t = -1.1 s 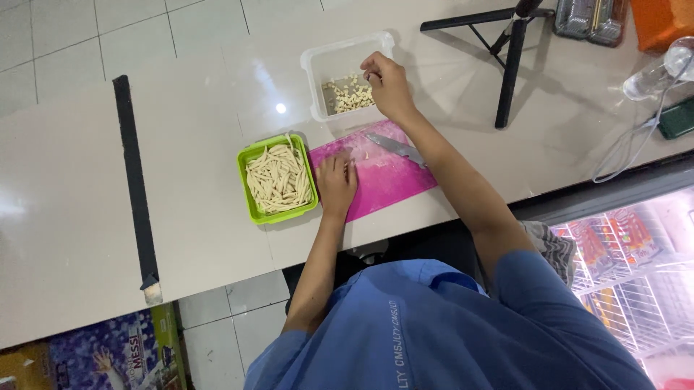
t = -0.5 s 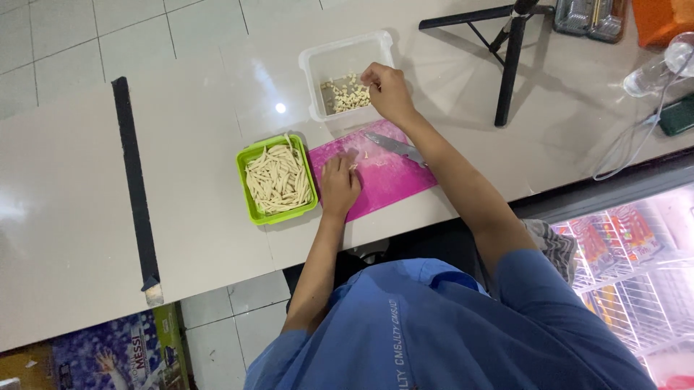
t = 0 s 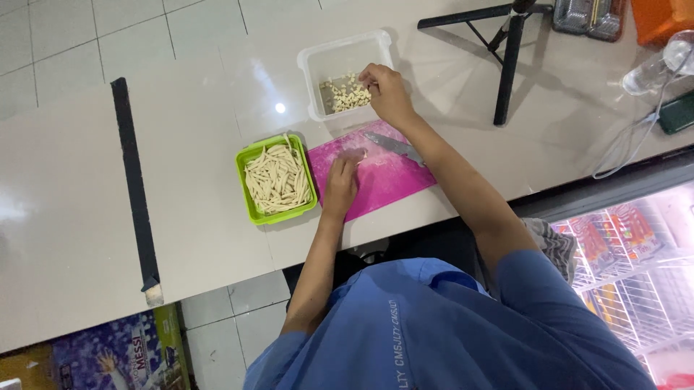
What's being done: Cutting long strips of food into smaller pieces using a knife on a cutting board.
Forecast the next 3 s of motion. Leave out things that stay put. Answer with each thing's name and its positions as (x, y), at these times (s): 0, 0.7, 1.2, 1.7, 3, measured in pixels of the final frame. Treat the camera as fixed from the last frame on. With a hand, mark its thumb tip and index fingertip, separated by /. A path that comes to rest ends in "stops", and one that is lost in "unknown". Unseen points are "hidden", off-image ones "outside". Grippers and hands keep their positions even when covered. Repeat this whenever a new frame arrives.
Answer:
kitchen knife: (402, 148) (408, 151) (408, 153) (401, 176) (399, 188)
pale food strip: (361, 158) (365, 153) (368, 157) (371, 160) (375, 168)
left hand: (352, 171)/(361, 154) (346, 166)/(349, 146) (373, 164)/(378, 149) (371, 162)/(371, 151) (376, 171)/(376, 165)
right hand: (373, 85)/(363, 78) (425, 179)/(428, 160) (421, 187)/(426, 178) (411, 205)/(421, 202) (409, 219)/(420, 221)

